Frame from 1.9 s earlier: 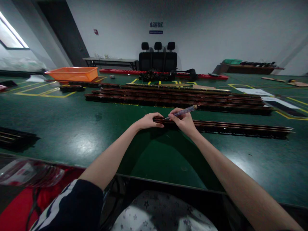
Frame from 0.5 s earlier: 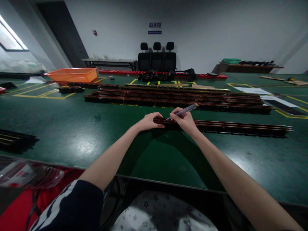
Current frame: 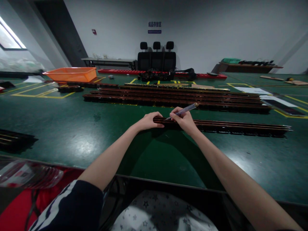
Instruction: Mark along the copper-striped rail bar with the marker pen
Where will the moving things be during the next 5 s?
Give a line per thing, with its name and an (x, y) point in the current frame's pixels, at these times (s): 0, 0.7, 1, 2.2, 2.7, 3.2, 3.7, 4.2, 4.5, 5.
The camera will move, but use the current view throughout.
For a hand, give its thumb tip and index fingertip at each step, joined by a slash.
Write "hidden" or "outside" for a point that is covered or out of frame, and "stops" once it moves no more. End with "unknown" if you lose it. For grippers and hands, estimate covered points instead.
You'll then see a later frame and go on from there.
copper-striped black rail bar: (225, 127) (224, 127) (224, 126) (225, 127) (224, 127) (223, 127) (222, 127) (219, 127) (219, 126) (216, 127)
left hand: (164, 127)/(163, 120) (164, 127)/(162, 120) (164, 127)/(162, 120) (167, 125)/(161, 121) (165, 124)/(162, 121) (164, 124)/(161, 120) (164, 124)/(161, 120) (163, 123)/(165, 119) (160, 123)/(165, 119) (158, 122)/(163, 119)

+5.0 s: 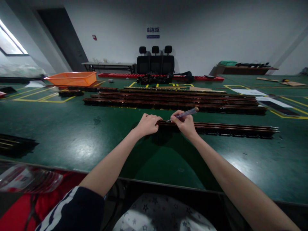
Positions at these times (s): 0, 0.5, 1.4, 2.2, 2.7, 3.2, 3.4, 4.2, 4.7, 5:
gray marker pen: (184, 114) (184, 114) (186, 113) (190, 111) (189, 112) (185, 114) stops
copper-striped black rail bar: (213, 128) (211, 128) (209, 129) (208, 128) (207, 129) (203, 128) (203, 128) (200, 127) stops
left hand: (156, 125)/(162, 121) (156, 123)/(161, 122) (158, 125)/(160, 121) (159, 127)/(160, 121) (165, 128)/(160, 122) (161, 126)/(158, 120) (161, 125)/(160, 118) (159, 124)/(160, 121) stops
right hand: (170, 117)/(171, 120) (170, 117)/(171, 120) (173, 116)/(174, 120) (177, 115)/(178, 119) (176, 115)/(177, 119) (171, 117)/(172, 120) stops

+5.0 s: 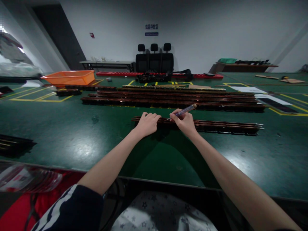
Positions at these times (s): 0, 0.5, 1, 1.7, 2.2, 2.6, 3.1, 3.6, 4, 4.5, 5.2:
copper-striped black rail bar: (197, 126) (195, 125) (191, 125) (191, 125) (191, 125) (191, 125) (190, 125) stops
left hand: (156, 122)/(161, 118) (154, 122)/(160, 119) (152, 121)/(158, 118) (163, 125)/(159, 118) stops

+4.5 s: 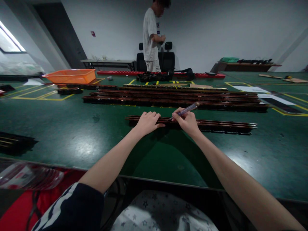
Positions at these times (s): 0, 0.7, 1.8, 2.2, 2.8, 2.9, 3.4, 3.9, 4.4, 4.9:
gray marker pen: (185, 111) (184, 111) (177, 114) (183, 111) (186, 109) (185, 110) stops
copper-striped black rail bar: (190, 124) (190, 124) (187, 124) (188, 124) (187, 124) (187, 124) (187, 124) (185, 124) stops
right hand: (171, 114)/(173, 117) (169, 113)/(171, 117) (164, 116)/(167, 120) (168, 113)/(171, 117) (172, 111)/(174, 116) (172, 111)/(173, 116) (172, 112)/(173, 116) (169, 113)/(171, 117) (168, 113)/(170, 117) (171, 113)/(172, 117)

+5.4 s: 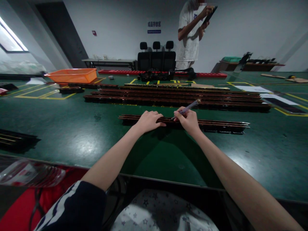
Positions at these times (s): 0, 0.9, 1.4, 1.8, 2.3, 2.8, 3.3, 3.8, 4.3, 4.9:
copper-striped black rail bar: (183, 123) (181, 123) (181, 123) (181, 123) (181, 123) (179, 123) (176, 122) stops

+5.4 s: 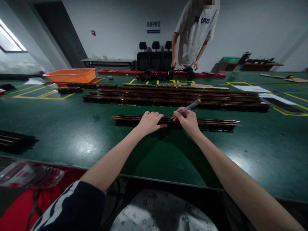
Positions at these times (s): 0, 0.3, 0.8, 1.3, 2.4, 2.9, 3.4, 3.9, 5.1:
copper-striped black rail bar: (174, 123) (172, 122) (172, 122) (169, 122) stops

